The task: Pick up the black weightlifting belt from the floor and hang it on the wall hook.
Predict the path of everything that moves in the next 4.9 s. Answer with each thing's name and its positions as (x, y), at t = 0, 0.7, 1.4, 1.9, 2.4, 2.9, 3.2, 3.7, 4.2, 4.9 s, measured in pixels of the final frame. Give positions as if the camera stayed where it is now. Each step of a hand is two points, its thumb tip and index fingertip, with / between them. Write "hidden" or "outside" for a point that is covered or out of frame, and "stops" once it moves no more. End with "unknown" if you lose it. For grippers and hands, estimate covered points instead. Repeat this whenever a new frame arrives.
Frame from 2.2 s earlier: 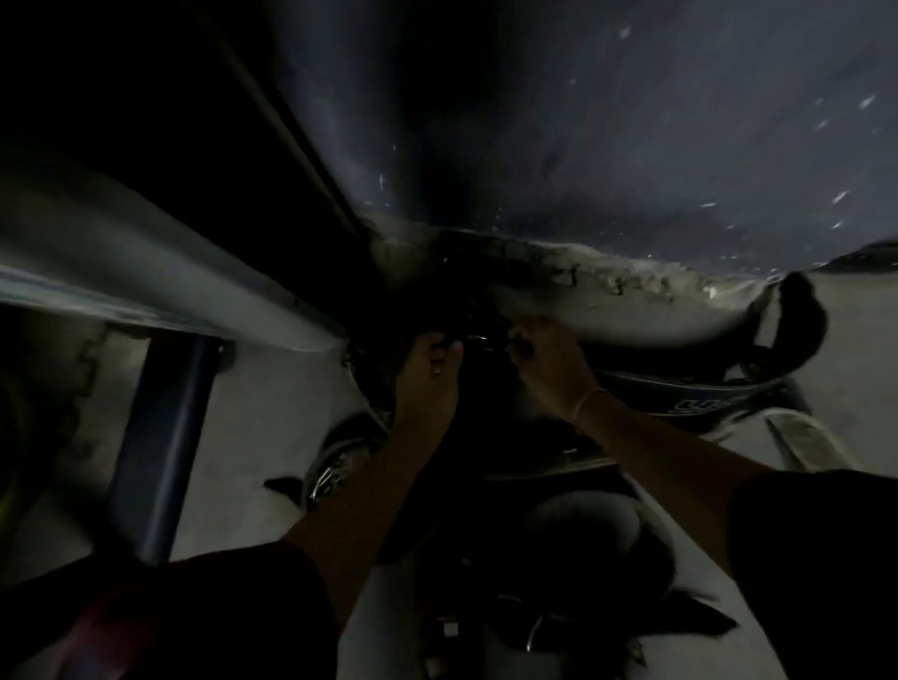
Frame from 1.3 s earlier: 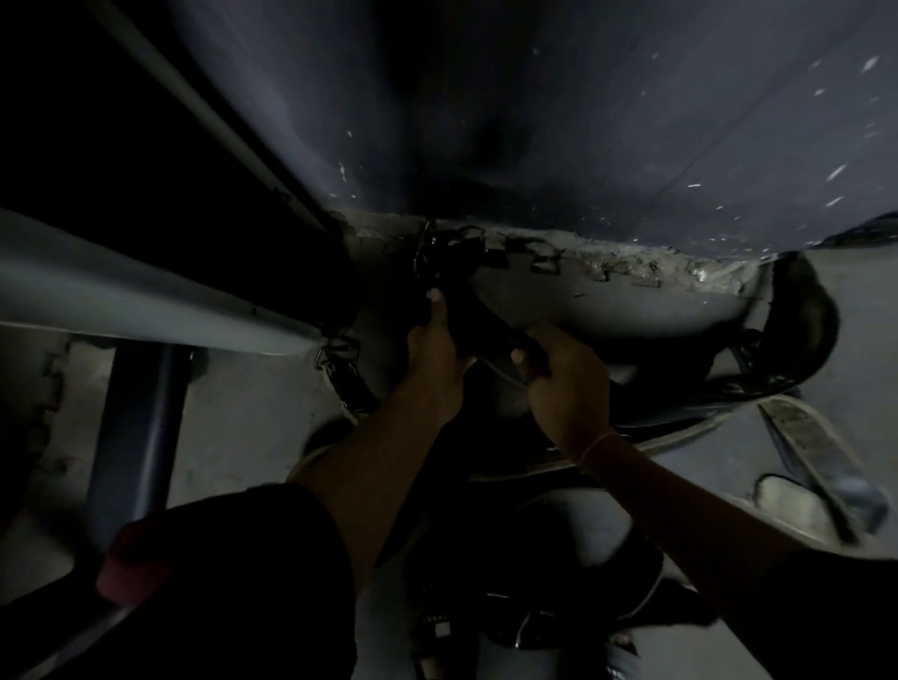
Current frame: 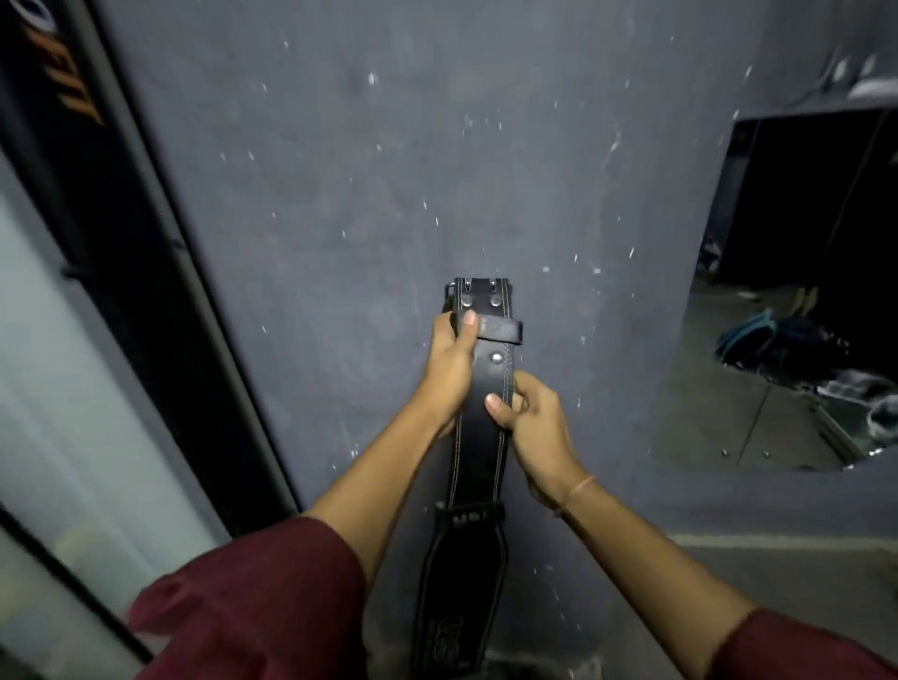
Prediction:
black leather USI weightlifting belt: (456, 603) (430, 491) (431, 385) (435, 333) (460, 233) (476, 152) (454, 189) (422, 194) (457, 221) (504, 304)
left hand: (471, 316)/(473, 322) (414, 273)/(418, 301) (402, 93)/(387, 156) (388, 46)/(384, 85) (407, 182)/(391, 235) (449, 167)/(440, 212) (377, 76)/(382, 168) (334, 74)/(346, 159) (355, 147)/(407, 195) (457, 142)/(446, 111)
right hand: (484, 402)/(480, 384) (423, 129)/(430, 144) (436, 178)/(444, 212) (461, 240)/(447, 238) (485, 65)/(503, 134) (520, 79)/(532, 150) (482, 322)/(517, 349) (439, 371)/(445, 328) (424, 123)/(450, 162) (504, 125)/(515, 195)

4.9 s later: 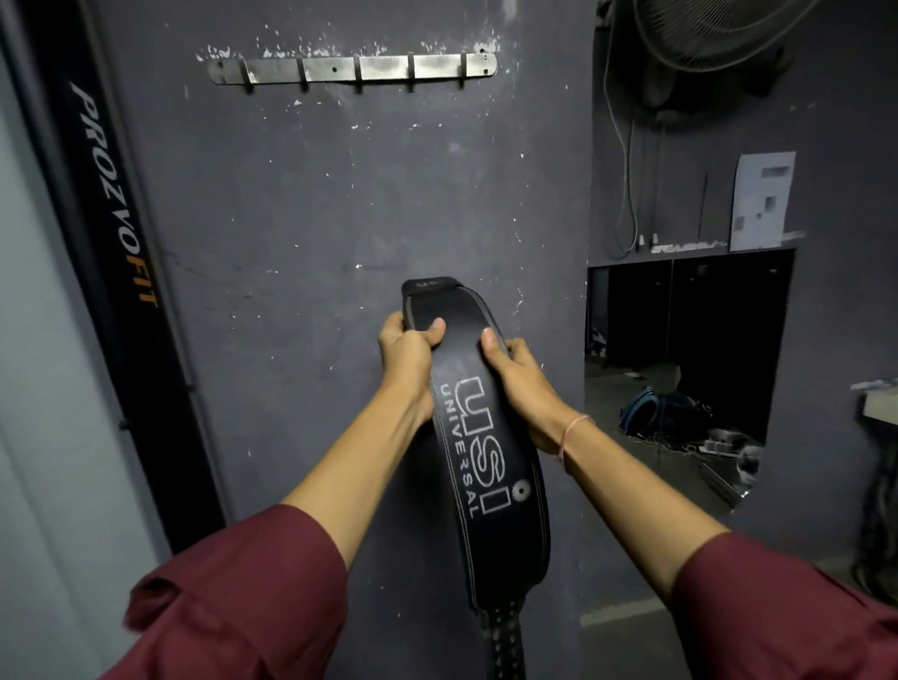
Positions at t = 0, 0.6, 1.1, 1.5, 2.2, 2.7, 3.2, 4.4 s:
black leather USI weightlifting belt: (483, 421) (476, 477) (451, 556) (466, 592) (465, 536) (481, 466) (516, 366) (478, 333)
left hand: (447, 333)/(440, 318) (443, 312)/(451, 307) (431, 303)/(467, 331) (415, 248)/(435, 273) (471, 269)/(445, 253) (457, 229)/(452, 220) (478, 156)/(476, 180) (462, 157)/(451, 173)
right hand: (476, 331)/(479, 356) (476, 318)/(450, 339) (454, 309)/(448, 299) (434, 409)/(426, 381) (496, 225)/(484, 263) (494, 213)/(489, 244) (506, 139)/(503, 165) (476, 131)/(474, 130)

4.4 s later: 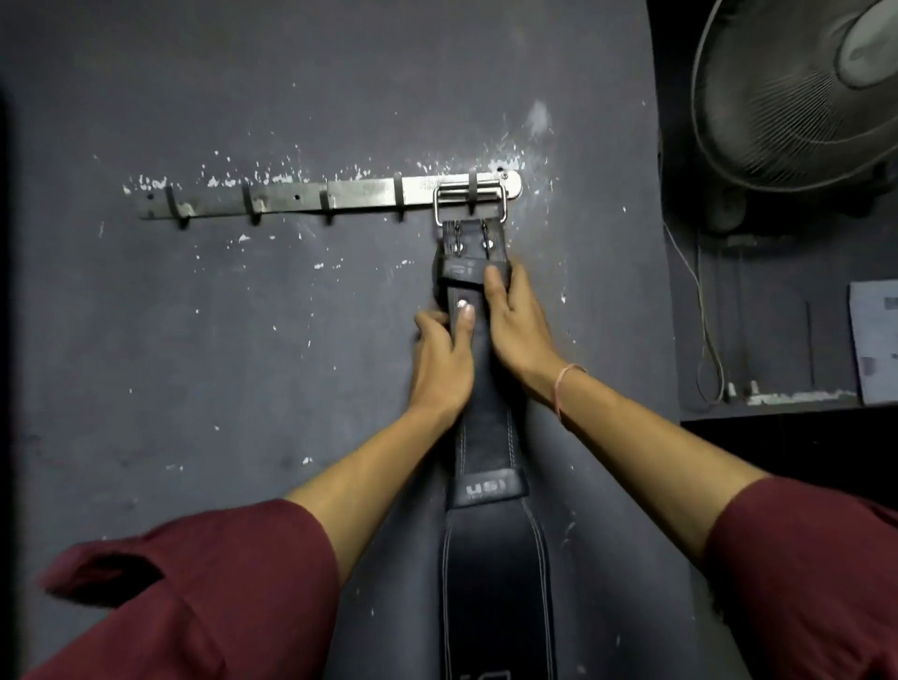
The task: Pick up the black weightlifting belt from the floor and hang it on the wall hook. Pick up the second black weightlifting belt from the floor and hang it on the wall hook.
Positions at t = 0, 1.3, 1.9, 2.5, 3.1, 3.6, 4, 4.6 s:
black leather USI weightlifting belt: (495, 610) outside stops
left hand: (468, 305)/(454, 325) outside unknown
right hand: (489, 269)/(489, 266) outside unknown

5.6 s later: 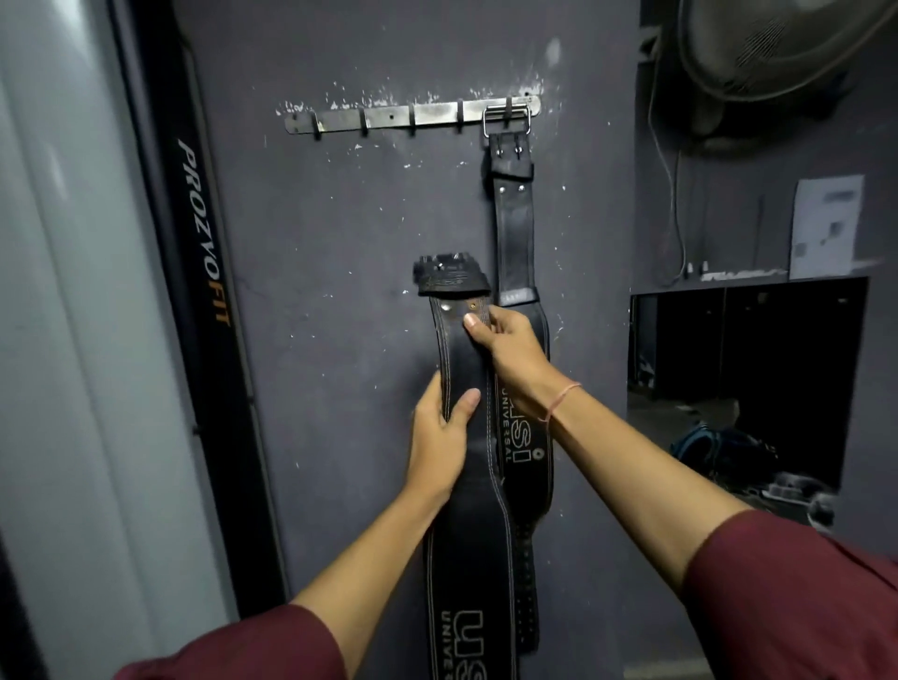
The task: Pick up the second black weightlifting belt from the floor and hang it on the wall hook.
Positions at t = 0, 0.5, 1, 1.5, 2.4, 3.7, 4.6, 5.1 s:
black leather USI weightlifting belt: (473, 582) (478, 490) (474, 460) (484, 408) (452, 339) (447, 328) (451, 387) (433, 461)
left hand: (472, 386)/(459, 357) (462, 273)/(460, 264) (485, 273)/(473, 280) (482, 293)/(464, 280) (454, 298)/(434, 304) (421, 342)/(416, 378) (428, 264)/(422, 282) (444, 343)/(446, 310)
right hand: (466, 322)/(453, 325) (459, 426)/(456, 400) (462, 417)/(466, 396) (475, 406)/(475, 389) (449, 386)/(454, 365) (445, 286)/(449, 281) (440, 379)/(456, 330) (449, 264)/(441, 292)

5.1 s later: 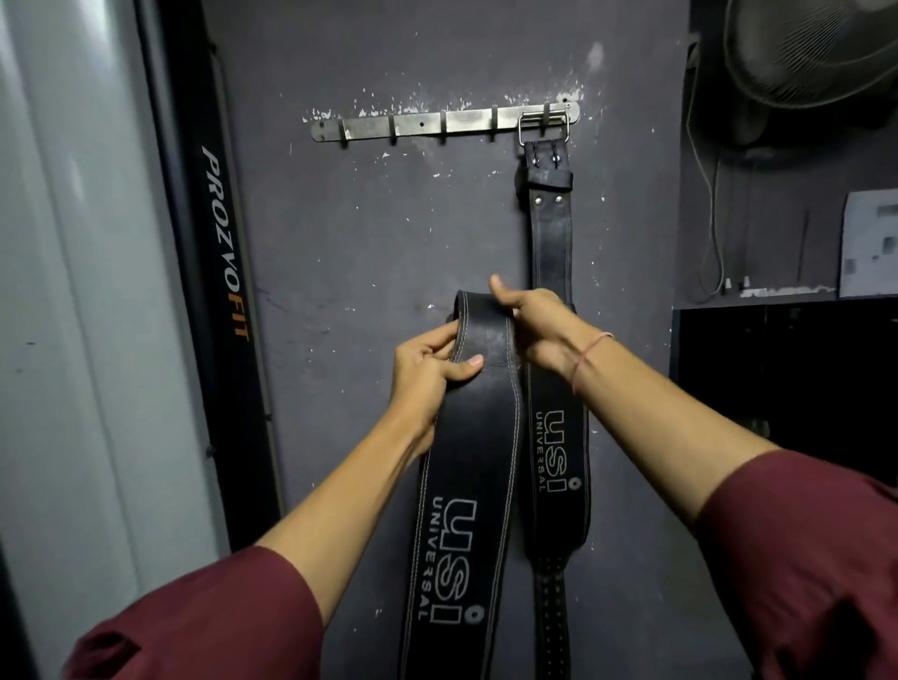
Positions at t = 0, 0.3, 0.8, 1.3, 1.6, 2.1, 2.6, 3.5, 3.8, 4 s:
black leather USI weightlifting belt: (463, 498) (461, 527) (510, 570) (470, 565) (445, 557) (468, 550) (470, 450) (500, 361) stops
left hand: (479, 369)/(482, 331) (437, 309)/(465, 332) (443, 288)/(443, 295) (471, 328)/(458, 290) (440, 313)/(443, 297) (436, 294)/(434, 282) (441, 247)/(453, 222) (463, 112)/(473, 122) (464, 125)/(476, 136) (465, 137)/(475, 147)
right hand: (486, 281)/(475, 310) (476, 323)/(479, 310) (481, 408)/(490, 373) (501, 253)/(507, 272) (492, 275)/(495, 271) (476, 277)/(473, 274) (490, 236)/(482, 221) (519, 104)/(512, 130) (513, 113)/(532, 115) (513, 124)/(510, 146)

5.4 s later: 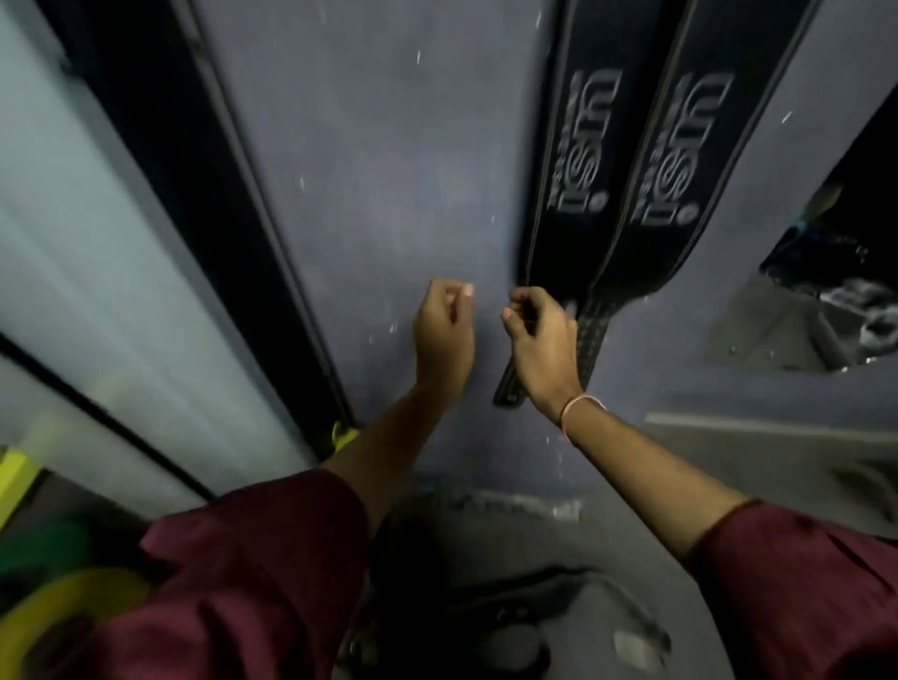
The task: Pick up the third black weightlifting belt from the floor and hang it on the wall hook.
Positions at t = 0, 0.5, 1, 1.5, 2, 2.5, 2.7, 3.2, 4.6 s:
black weightlifting belt with red and white logo: (533, 596) (533, 596) (533, 596) (533, 596) (453, 610) (490, 596) (492, 579) (531, 555) (522, 288)
left hand: (463, 288)/(466, 301) (411, 567)/(415, 581) (451, 615)/(451, 623) (409, 606)/(407, 609) (391, 610)/(387, 611) (431, 558)/(433, 570) (457, 522)/(460, 528) (500, 403)/(509, 409) unknown
right hand: (509, 311)/(510, 297) (455, 583)/(448, 590) (481, 638)/(474, 634) (418, 620)/(414, 622) (405, 624)/(402, 619) (458, 596)/(461, 579) (489, 565)/(491, 550) (528, 446)/(525, 428) outside

